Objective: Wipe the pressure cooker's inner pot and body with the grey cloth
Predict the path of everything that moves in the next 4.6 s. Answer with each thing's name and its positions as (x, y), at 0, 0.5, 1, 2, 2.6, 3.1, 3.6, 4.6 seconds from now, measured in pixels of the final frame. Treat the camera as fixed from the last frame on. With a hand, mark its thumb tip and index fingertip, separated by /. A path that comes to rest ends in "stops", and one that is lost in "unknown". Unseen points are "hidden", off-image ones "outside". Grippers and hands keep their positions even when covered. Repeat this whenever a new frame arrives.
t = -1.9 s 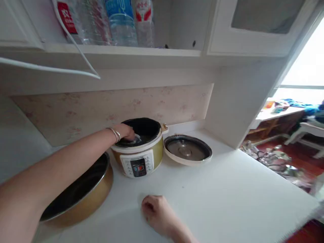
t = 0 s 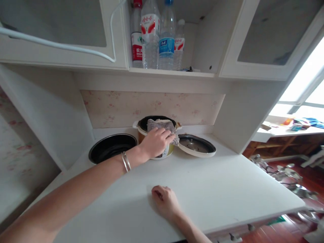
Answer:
grey patterned cloth: (163, 131) (181, 181) (178, 181) stops
gold inner pot with black interior: (113, 149) (113, 149) (113, 149) (113, 155) (114, 156) (107, 132) (146, 107) (157, 125)
left hand: (167, 142)/(175, 136) (190, 203)/(191, 186) (149, 186)/(151, 187) (95, 161)/(90, 158) (96, 163)/(96, 157) (85, 155)/(82, 144) (128, 112)/(130, 108) (145, 124)/(147, 124)
right hand: (155, 195)/(151, 197) (147, 227)/(143, 230) (145, 217)/(141, 222) (127, 149)/(129, 147) (128, 155)/(128, 151) (128, 139)/(128, 127) (160, 109)/(160, 105) (168, 125)/(169, 129)

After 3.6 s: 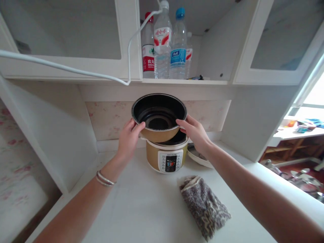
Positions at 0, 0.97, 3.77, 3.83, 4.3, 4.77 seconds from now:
gold inner pot with black interior: (159, 117) (168, 134) (167, 135) (167, 135) hidden hidden
white and brown pressure cooker lid: (200, 156) (200, 156) (202, 139) (198, 135) (170, 133) (167, 133)
left hand: (144, 124)/(145, 119) (156, 135)/(158, 135) (151, 172)/(151, 166) (152, 173)/(151, 166) (155, 177)/(153, 166) (154, 178)/(154, 167)
right hand: (179, 120)/(176, 115) (181, 135)/(181, 139) (207, 125)/(208, 126) (204, 123)/(205, 124) (161, 121)/(165, 119) (159, 125)/(162, 122)

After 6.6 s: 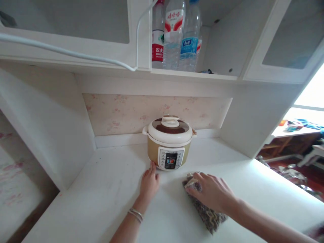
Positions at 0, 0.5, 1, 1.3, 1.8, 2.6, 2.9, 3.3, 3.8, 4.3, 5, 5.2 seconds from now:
grey patterned cloth: (207, 205) (200, 174) (184, 106) (175, 113) (186, 121) (172, 128) (168, 122) (167, 115) (164, 117) (173, 131) (178, 131) (170, 125)
left hand: (156, 174)/(155, 163) (156, 176)/(155, 164) (157, 178)/(161, 166) (156, 178)/(161, 166) (157, 178)/(161, 167) (182, 144)/(180, 132) (172, 132)/(171, 120) (170, 115)/(165, 110) (166, 115)/(164, 114) (178, 135)/(172, 129) (180, 134)/(178, 125) (170, 126)/(166, 119)
right hand: (190, 186)/(193, 177) (215, 183)/(203, 168) (191, 108)/(188, 99) (182, 114)/(174, 110) (192, 124)/(186, 118) (170, 120)/(170, 124) (199, 133)/(193, 130) (194, 144)/(192, 134) (191, 141)/(190, 132) stops

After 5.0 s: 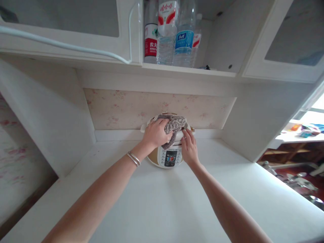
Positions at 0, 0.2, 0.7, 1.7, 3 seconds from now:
grey patterned cloth: (171, 128) (164, 121) (160, 115) (180, 130) (192, 156)
left hand: (172, 131)/(170, 121) (163, 122)/(160, 116) (160, 116)/(156, 113) (179, 143)/(182, 132) (188, 167)/(193, 163)
right hand: (184, 139)/(183, 130) (184, 139)/(183, 130) (184, 139)/(183, 130) (184, 143)/(181, 134) (208, 176)/(204, 174)

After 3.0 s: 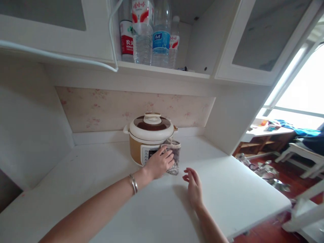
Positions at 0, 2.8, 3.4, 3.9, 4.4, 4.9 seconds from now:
grey patterned cloth: (171, 154) (202, 180) (201, 185) stops
left hand: (169, 165)/(174, 161) (165, 161)/(163, 152) (124, 184)/(128, 185) (122, 188)/(127, 187) stops
right hand: (188, 172)/(185, 170) (216, 182)/(210, 178) (137, 179)/(134, 183) (126, 184)/(123, 192) stops

